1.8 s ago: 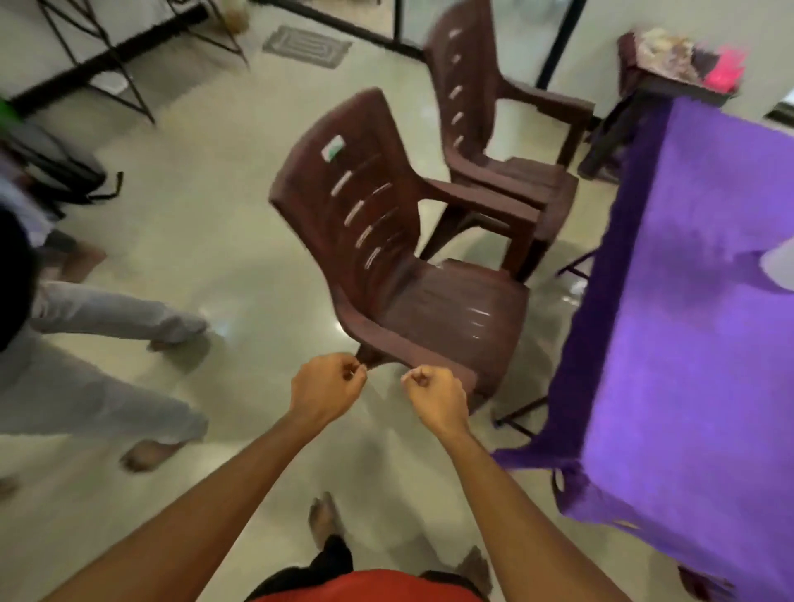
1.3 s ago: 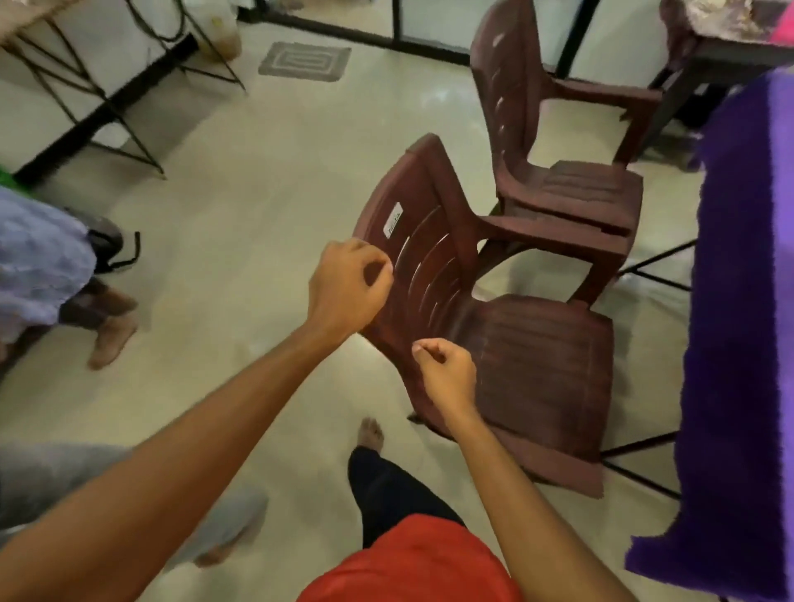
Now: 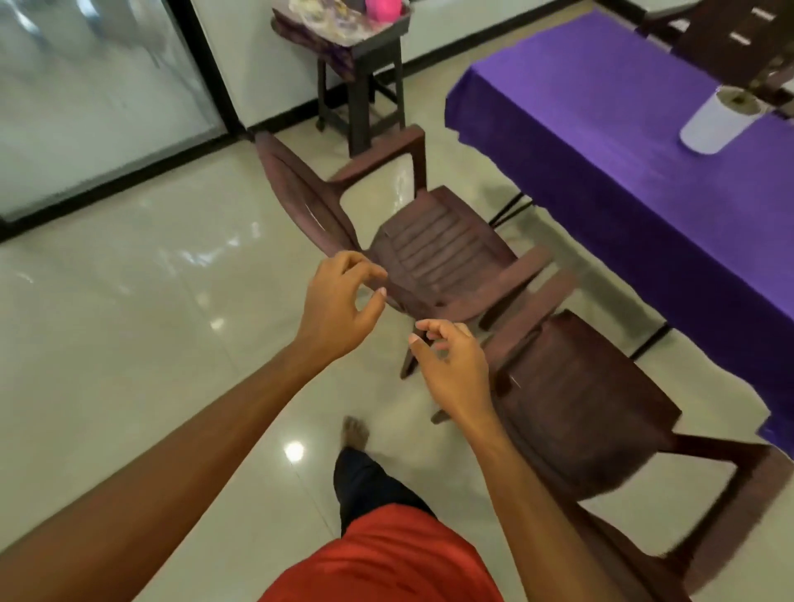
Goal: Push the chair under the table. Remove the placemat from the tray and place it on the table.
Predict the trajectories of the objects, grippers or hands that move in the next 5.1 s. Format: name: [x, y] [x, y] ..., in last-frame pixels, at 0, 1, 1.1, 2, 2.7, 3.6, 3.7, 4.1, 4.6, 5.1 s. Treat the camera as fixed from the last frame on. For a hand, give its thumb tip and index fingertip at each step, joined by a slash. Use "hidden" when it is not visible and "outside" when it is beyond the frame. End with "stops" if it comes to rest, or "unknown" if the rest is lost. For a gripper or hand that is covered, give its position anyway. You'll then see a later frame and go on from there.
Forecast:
grey plastic tray with tableware: [366, 35] [366, 35] [366, 35] [366, 35] [368, 25] [370, 35] [370, 33] [382, 12] outside outside
floral placemat: [329, 17] [329, 17] [329, 17] [329, 17] [335, 29] [328, 38] [328, 37] [344, 22] [420, 2] outside
left hand: [380, 291]/[379, 278] [267, 106]/[268, 113] [260, 87]/[261, 94] [284, 4]/[284, 7] outside outside outside outside outside outside
right hand: [415, 335]/[418, 326] [276, 90]/[284, 103] [273, 73]/[276, 83] [325, 15]/[326, 21] [381, 14]/[396, 21] [389, 21]/[392, 35] [389, 21]/[393, 34] outside/[410, 10] outside outside

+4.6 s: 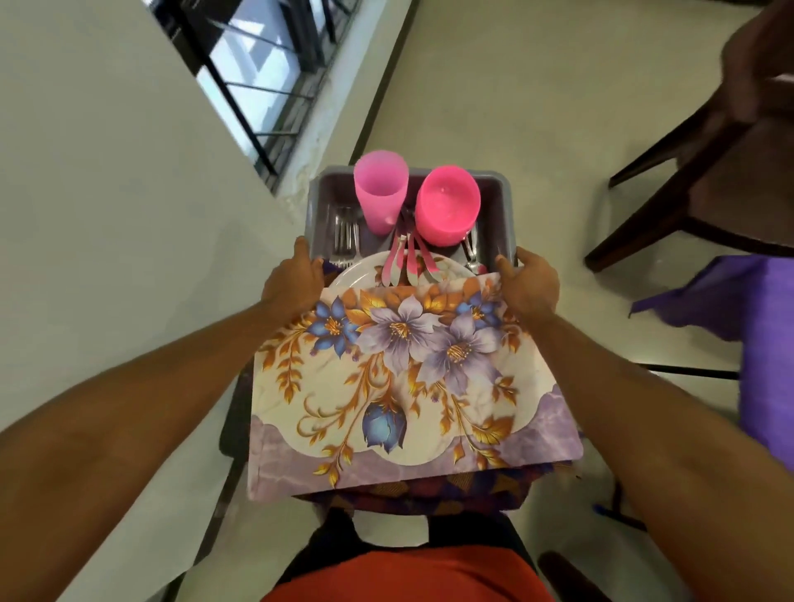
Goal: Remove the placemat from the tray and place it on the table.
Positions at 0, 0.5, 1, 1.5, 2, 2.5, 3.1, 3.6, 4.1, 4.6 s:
grey plastic tray with tableware: [409, 261] [573, 133] [753, 39] outside outside outside [791, 146] stops
floral placemat: [409, 379] [547, 277] [683, 200] outside outside [750, 244] [724, 256] [730, 247] [719, 245] [728, 243]
left hand: [321, 259]/[305, 247] [484, 122]/[468, 118] [666, 23]/[642, 22] outside outside/[776, 80] [756, 118]/[732, 107] [732, 139]/[712, 125] [746, 134]/[743, 119] [746, 168]/[745, 165] [757, 183]/[748, 175]
right hand: [501, 256]/[507, 258] [684, 124]/[686, 132] outside outside outside outside outside outside outside outside

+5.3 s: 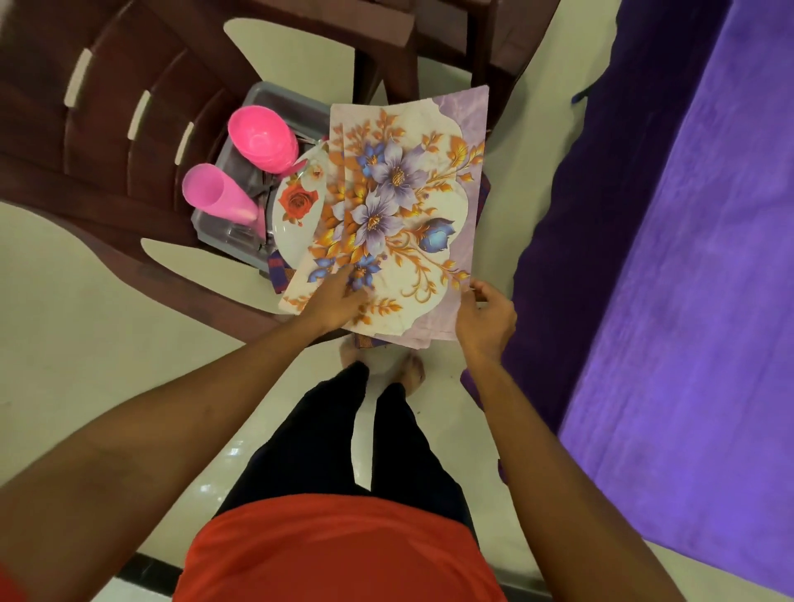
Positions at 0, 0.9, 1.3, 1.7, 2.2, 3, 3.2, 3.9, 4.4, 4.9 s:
floral placemat: [403, 217] [713, 311] [719, 347] [719, 344] [714, 343] [699, 343] stops
floral placemat: [304, 288] [304, 288] [304, 288] [304, 288] [304, 288] [304, 288] [382, 220] [386, 217] [443, 217] [703, 290]
left hand: [368, 287]/[361, 265] [566, 347]/[581, 339] [604, 396]/[601, 388] [601, 400]/[595, 364] [593, 398]/[599, 363] [334, 320]/[331, 312] [290, 304]/[285, 299] [351, 308]/[339, 287] [357, 278]/[355, 277] [573, 354]/[583, 343]
right hand: [468, 285]/[464, 285] outside outside outside outside [434, 333]/[442, 312] [433, 292]/[446, 298] [437, 284]/[437, 286] [537, 276]/[527, 263] outside

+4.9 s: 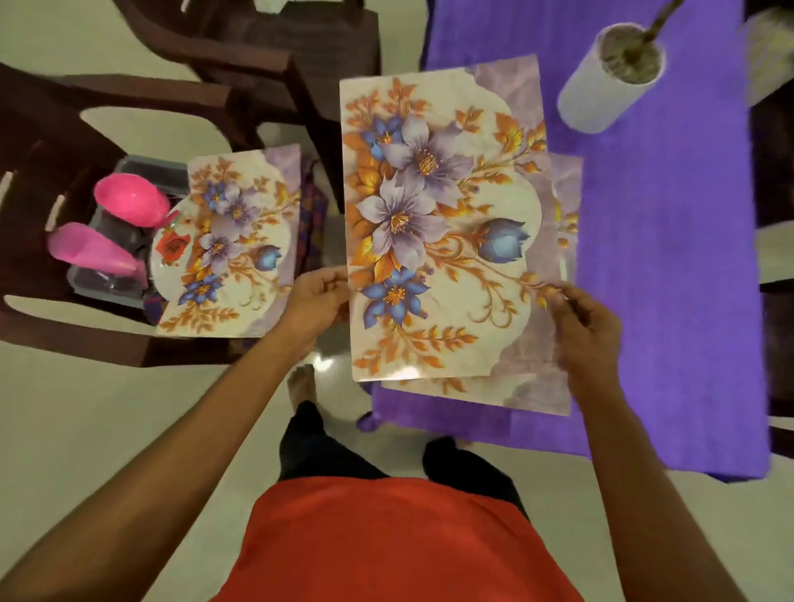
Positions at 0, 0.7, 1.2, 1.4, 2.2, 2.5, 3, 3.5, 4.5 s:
floral placemat: [447, 223] [625, 299] [606, 300] [600, 297] [592, 294] [653, 320] stops
floral placemat: [236, 245] [236, 245] [236, 245] [236, 245] [236, 245] [236, 245] [236, 245] [249, 243] [265, 250]
left hand: [356, 287]/[365, 278] [595, 337]/[595, 333] [597, 336]/[581, 322] [593, 336]/[587, 307] [610, 335]/[592, 302] [543, 323]/[548, 320] [219, 349]/[220, 340] [152, 357]/[155, 339] [235, 338]/[227, 317]
right hand: [554, 293]/[547, 285] [765, 386]/[758, 383] [773, 392]/[767, 389] [768, 391]/[762, 388] [773, 385]/[768, 388] [663, 366]/[653, 360] [270, 347]/[275, 335] [271, 318]/[278, 324] [299, 305]/[310, 300]

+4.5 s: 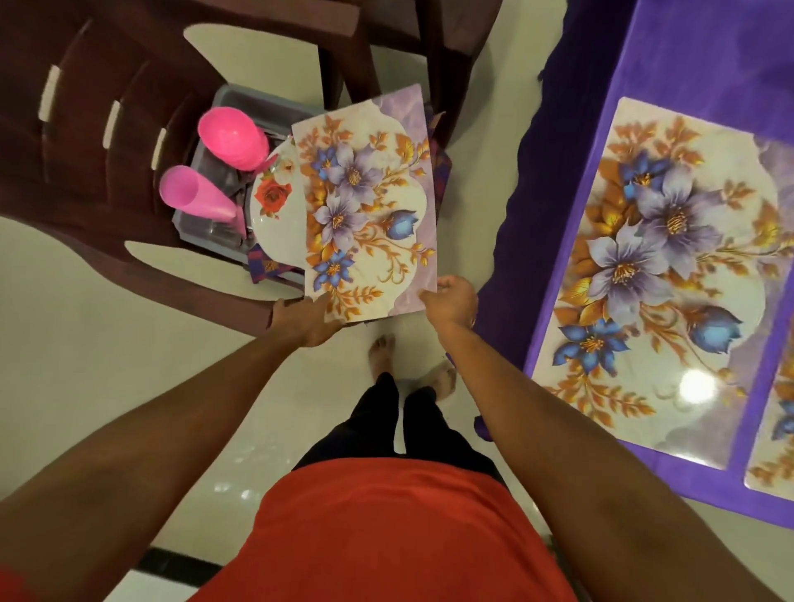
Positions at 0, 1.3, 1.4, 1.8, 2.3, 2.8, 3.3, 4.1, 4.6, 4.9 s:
floral placemat: [368, 211] [363, 213] [366, 208] [457, 148] [674, 9] outside outside outside outside outside
left hand: [348, 316]/[336, 289] [333, 308]/[321, 299] [336, 297]/[323, 290] [395, 259]/[399, 252] [572, 39]/[586, 33] outside outside outside outside outside
right hand: [420, 292]/[429, 286] [445, 247]/[436, 240] [457, 238]/[450, 226] [622, 240]/[615, 221] [793, 155]/outside [733, 6]/outside outside outside outside outside

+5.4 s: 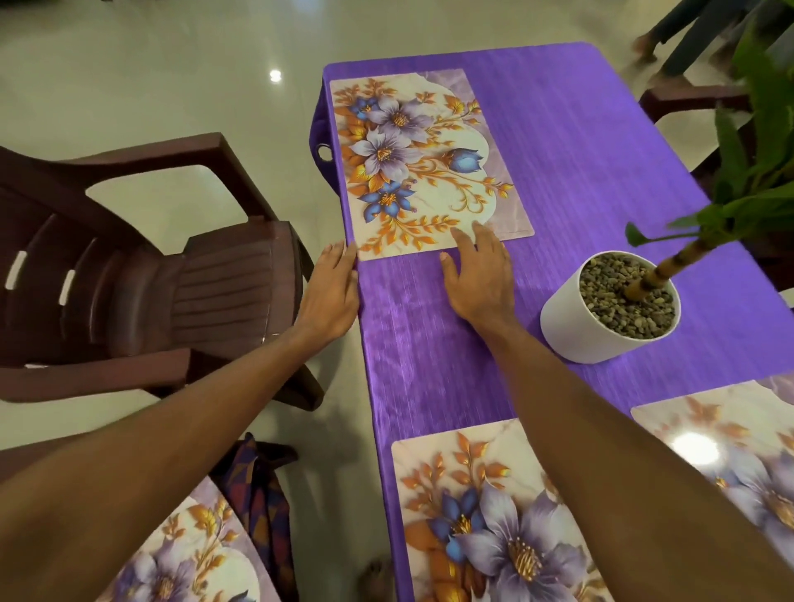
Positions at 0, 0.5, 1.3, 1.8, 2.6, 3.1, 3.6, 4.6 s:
floral placemat: [192, 559] [192, 559] [268, 520] [391, 474] [674, 377] [573, 209] [501, 168] [490, 146]
left hand: [363, 271]/[355, 246] outside outside outside outside [766, 372]/[753, 345] [678, 282]/[647, 256] [667, 245]/[621, 224]
right hand: [447, 256]/[460, 233] [245, 543]/[252, 519] outside outside outside outside [720, 204]/[710, 201] [702, 209]/[691, 204]

